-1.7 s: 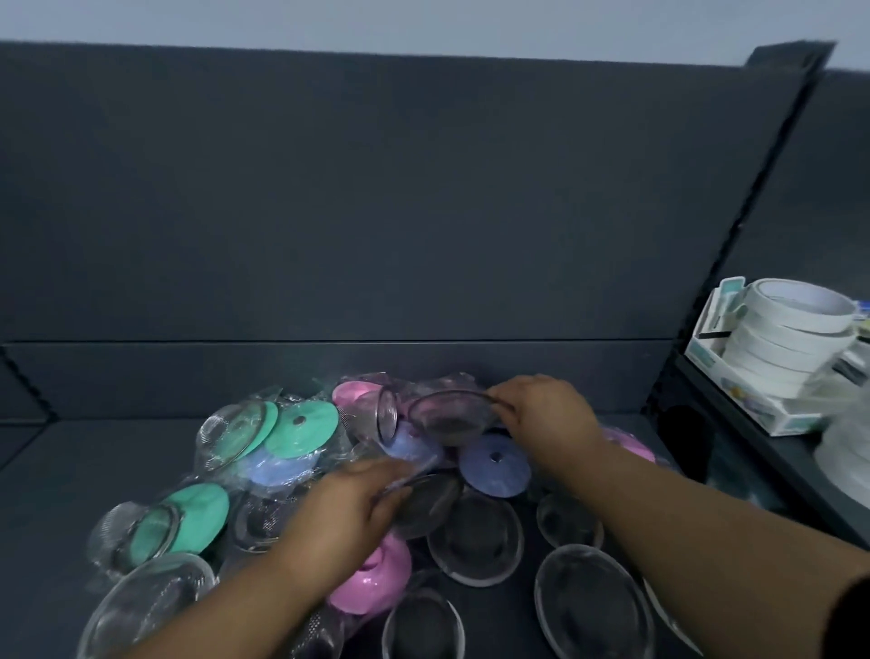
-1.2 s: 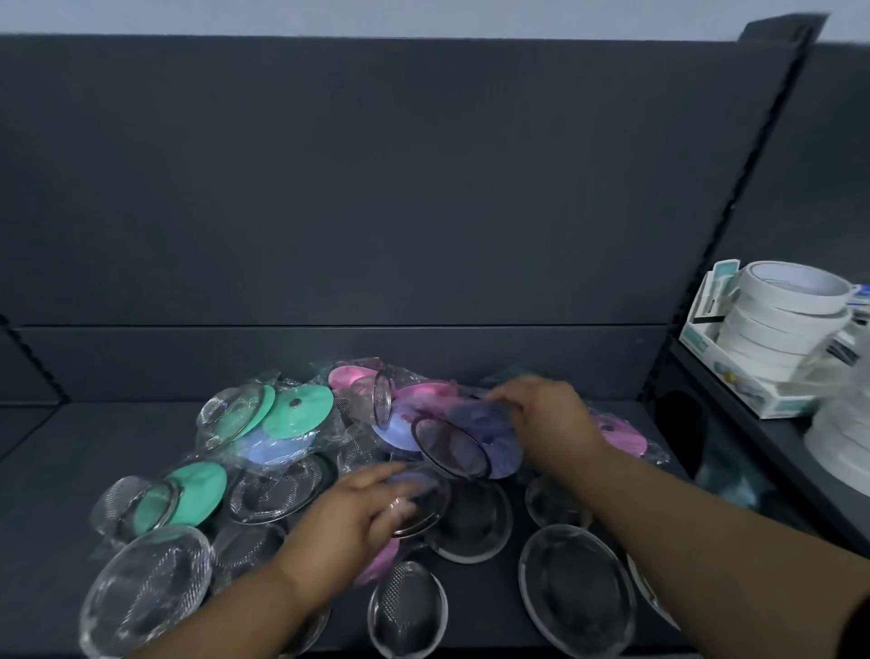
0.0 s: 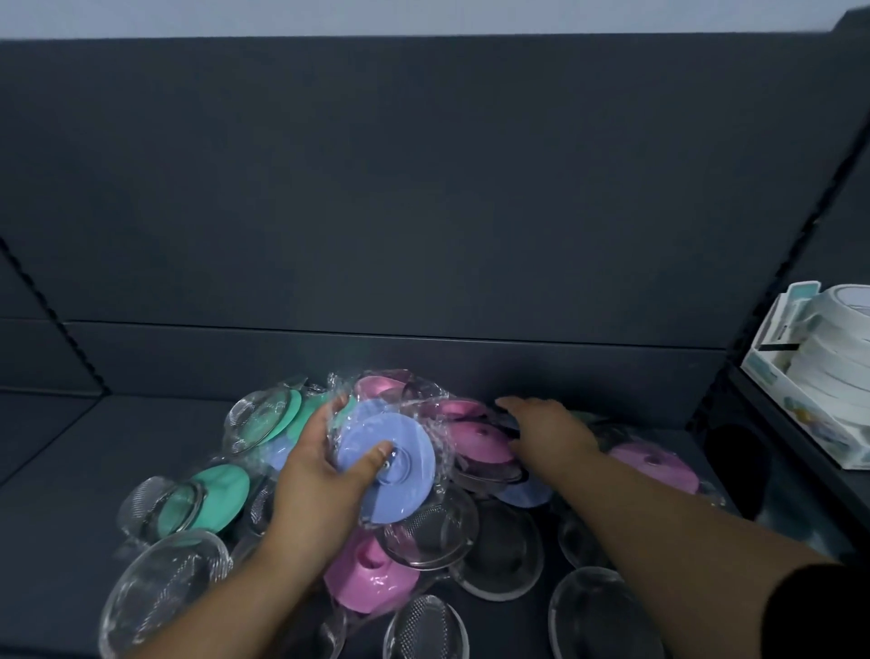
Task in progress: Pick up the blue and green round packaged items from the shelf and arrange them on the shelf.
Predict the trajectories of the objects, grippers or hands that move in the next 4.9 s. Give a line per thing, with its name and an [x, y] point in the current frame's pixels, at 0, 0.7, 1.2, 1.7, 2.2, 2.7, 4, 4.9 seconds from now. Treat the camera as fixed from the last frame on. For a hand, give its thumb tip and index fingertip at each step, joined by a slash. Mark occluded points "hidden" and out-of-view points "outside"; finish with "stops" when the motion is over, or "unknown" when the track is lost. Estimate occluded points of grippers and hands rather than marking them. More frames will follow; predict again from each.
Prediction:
blue packaged drain cover: [386, 466] [367, 438] [348, 471] [349, 470] [268, 476] outside outside outside
blue packaged drain cover: hidden [420, 454] [402, 493] [426, 499] [339, 513] outside outside outside
green packaged drain cover: hidden [436, 423] [414, 454] [407, 451] [336, 439] outside outside outside
left hand: [392, 447]/[350, 395] [359, 414]/[333, 404] [360, 464]/[355, 462] [367, 489]/[351, 462] [269, 515]/[284, 486] outside outside outside
right hand: [515, 433]/[501, 403] [451, 454]/[432, 456] [426, 520]/[412, 518] [417, 577]/[413, 433] [346, 451]/[345, 444] outside outside outside

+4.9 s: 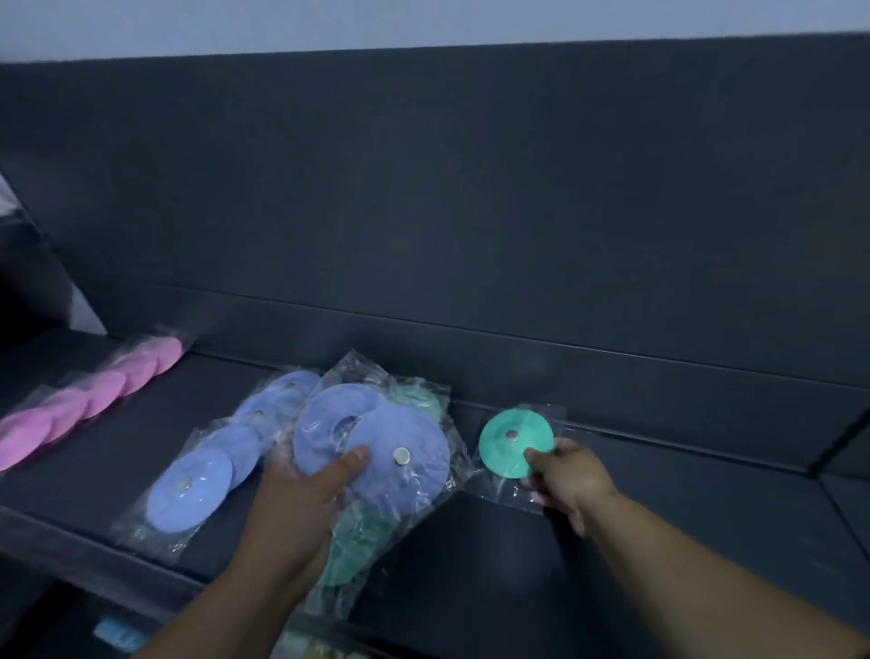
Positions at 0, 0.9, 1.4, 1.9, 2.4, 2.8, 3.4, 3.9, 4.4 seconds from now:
blue packaged drain cover: [340, 429] [312, 406] outside outside outside outside outside [99, 516] [187, 504]
blue packaged drain cover: [400, 459] [368, 433] [107, 520] [161, 512] [146, 512] [140, 510] [94, 492] [21, 476] [144, 434]
left hand: [365, 449]/[347, 412] [307, 405]/[315, 393] outside outside outside outside outside outside/[17, 457] [119, 436]/[132, 404]
right hand: [527, 453]/[530, 450] [370, 436]/[387, 426] [132, 512]/[142, 520] [174, 527]/[177, 527] [159, 514]/[175, 525] [144, 520]/[199, 473] [32, 518]/[103, 482] [127, 518]/[131, 512] [214, 502]/[221, 491]

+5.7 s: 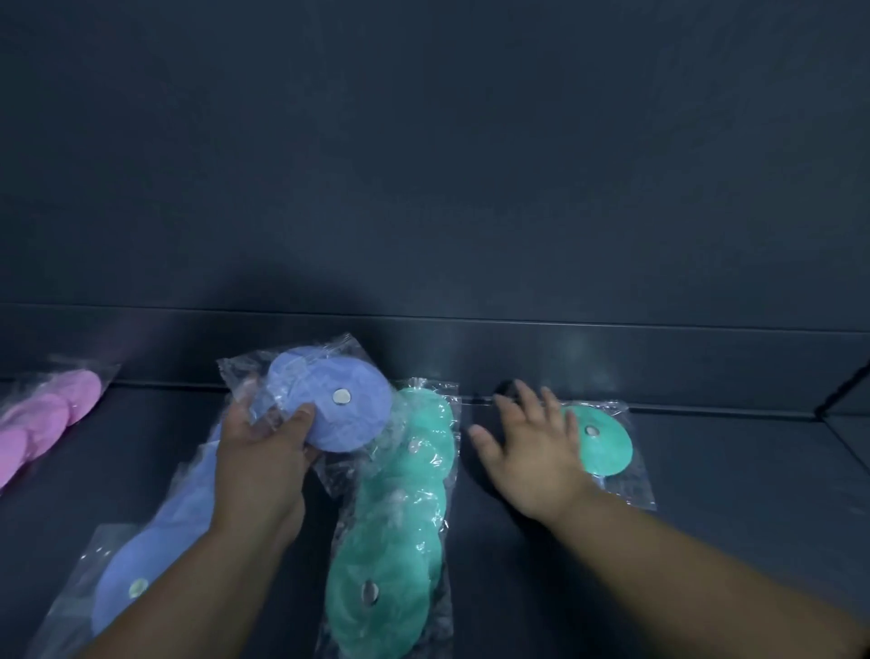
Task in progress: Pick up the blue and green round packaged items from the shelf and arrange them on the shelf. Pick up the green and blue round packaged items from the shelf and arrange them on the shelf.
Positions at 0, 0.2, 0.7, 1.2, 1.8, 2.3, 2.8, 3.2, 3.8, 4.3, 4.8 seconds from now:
blue packaged drain cover: [341, 402] [290, 395] [297, 416] [385, 435] [390, 457] [369, 453] [358, 457] stops
blue packaged drain cover: [298, 375] [242, 368] [261, 382] [360, 405] [372, 415] [376, 410] [381, 417] stops
row of green packaged drain covers: [398, 516] [395, 519] [450, 521] [502, 523] [503, 515] stops
left hand: [308, 403]/[267, 367] [249, 396]/[203, 363] [260, 417]/[220, 378] [354, 433]/[332, 399] [371, 456]/[336, 413] [364, 453]/[330, 390] [422, 478]/[415, 410] outside outside outside outside
right hand: [472, 423]/[495, 388] [321, 468]/[373, 394] [372, 482]/[418, 423] [443, 461]/[458, 423] [379, 500]/[399, 432] [350, 491]/[392, 430] [512, 515]/[538, 453] outside unknown

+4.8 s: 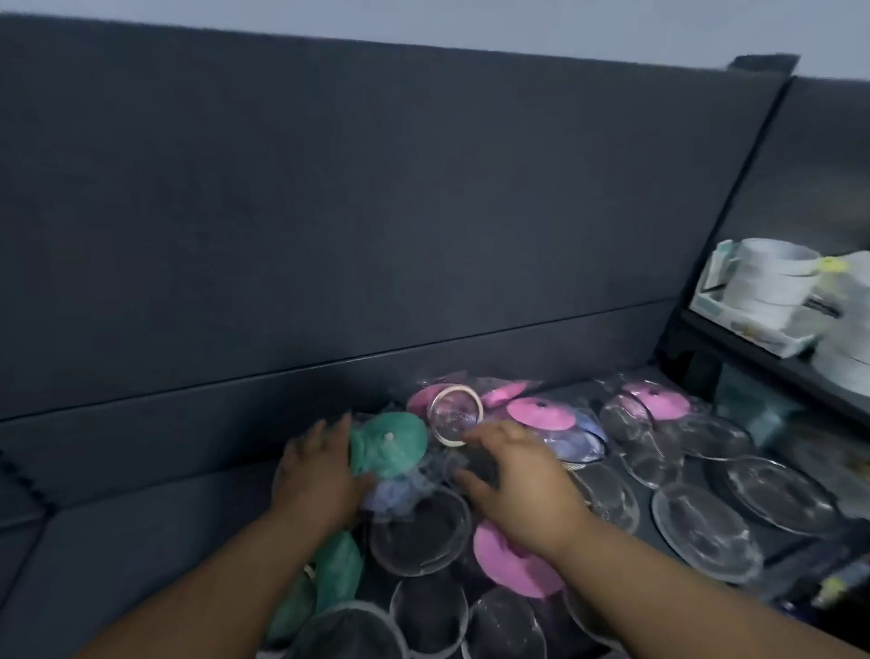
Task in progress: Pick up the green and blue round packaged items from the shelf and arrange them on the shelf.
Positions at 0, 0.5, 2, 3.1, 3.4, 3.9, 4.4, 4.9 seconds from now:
green packaged drain cover: [390, 442] [390, 442] hidden [362, 435] [355, 442] outside hidden hidden
blue packaged drain cover: [396, 490] [396, 490] [375, 419] [382, 464] [371, 476] outside hidden hidden
green packaged drain cover: [336, 568] [336, 568] [335, 507] [357, 566] [357, 559] outside hidden hidden
green packaged drain cover: [316, 466] [316, 466] [345, 457] [324, 489] [301, 492] outside hidden hidden
round metal mesh strainer: [297, 477] [289, 486] [240, 499] stops
left hand: [379, 469]/[342, 408] [306, 506]/[308, 464] [325, 428]/[332, 428] [334, 510]/[328, 502] [280, 501]/[296, 508] outside unknown
right hand: [455, 471]/[457, 434] [383, 489]/[367, 437] [412, 405]/[402, 404] [405, 457]/[398, 446] [404, 464]/[395, 450] outside unknown

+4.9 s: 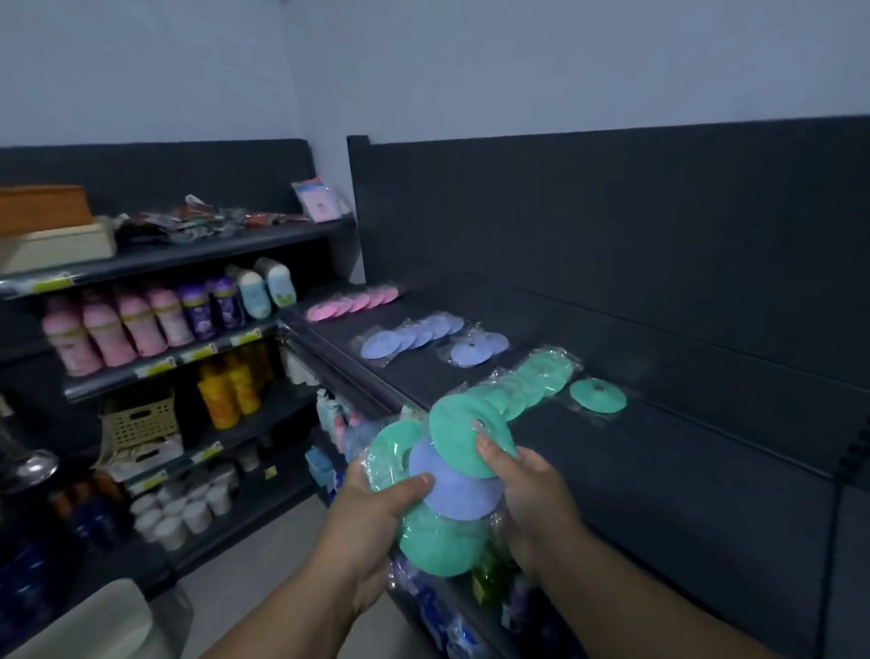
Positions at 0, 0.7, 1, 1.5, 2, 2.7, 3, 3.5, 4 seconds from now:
green packaged drain cover: [470, 433] [585, 408] [563, 396] [605, 413] [617, 421] stops
blue packaged drain cover: [455, 482] [477, 347] [483, 340] [525, 345] [561, 363] [465, 329] [445, 349] [445, 356] [445, 356]
green packaged drain cover: [442, 538] [455, 368] [454, 352] [495, 353] [522, 372] [415, 328] [391, 304] [407, 316] [517, 352]
green packaged drain cover: [396, 455] [442, 328] [455, 319] [497, 324] [527, 342] [405, 310] [378, 289] [399, 301] [477, 313]
left hand: [434, 482]/[415, 445] [456, 343]/[456, 326] [464, 335]/[469, 318] [507, 341]/[509, 327] [536, 355]/[537, 343] [409, 321]/[406, 309] [385, 300]/[378, 288] [401, 313]/[400, 302] [471, 312]/[473, 308]
right hand: [472, 439]/[473, 448] [574, 405]/[605, 408] [552, 396]/[575, 370] [587, 408]/[604, 394] [553, 357]/[561, 357] [474, 332]/[466, 334] [455, 346]/[478, 337] [443, 314]/[455, 321] [539, 363]/[552, 369]

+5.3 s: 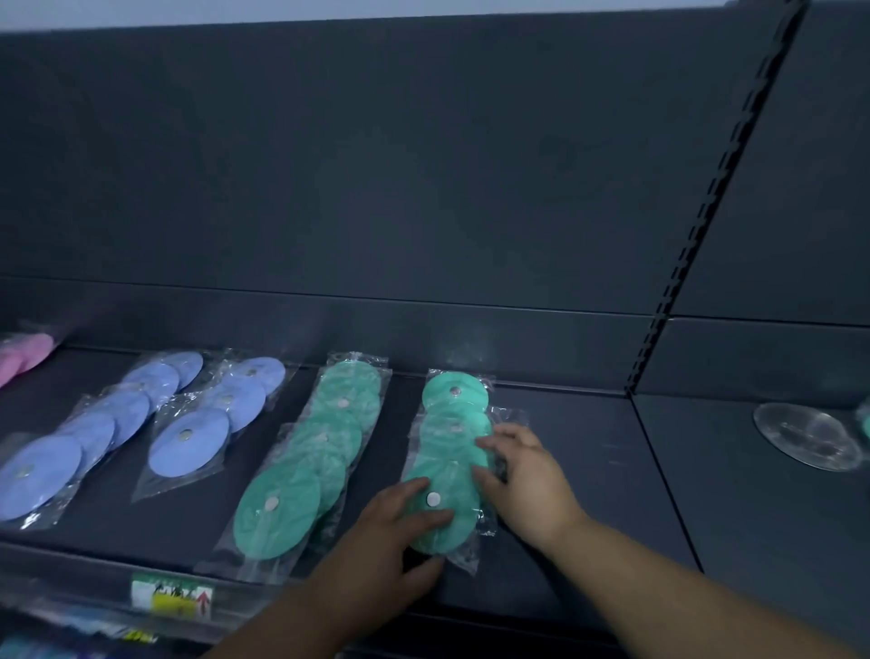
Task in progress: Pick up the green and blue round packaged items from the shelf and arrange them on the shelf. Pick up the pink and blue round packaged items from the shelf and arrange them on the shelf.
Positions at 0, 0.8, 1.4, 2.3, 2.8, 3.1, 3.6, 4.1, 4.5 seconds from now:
left hand: [438, 559]/[453, 504] [504, 582]/[512, 502] outside outside outside outside outside outside outside
right hand: [474, 468]/[474, 437] [587, 614]/[629, 559] outside outside outside outside outside outside outside

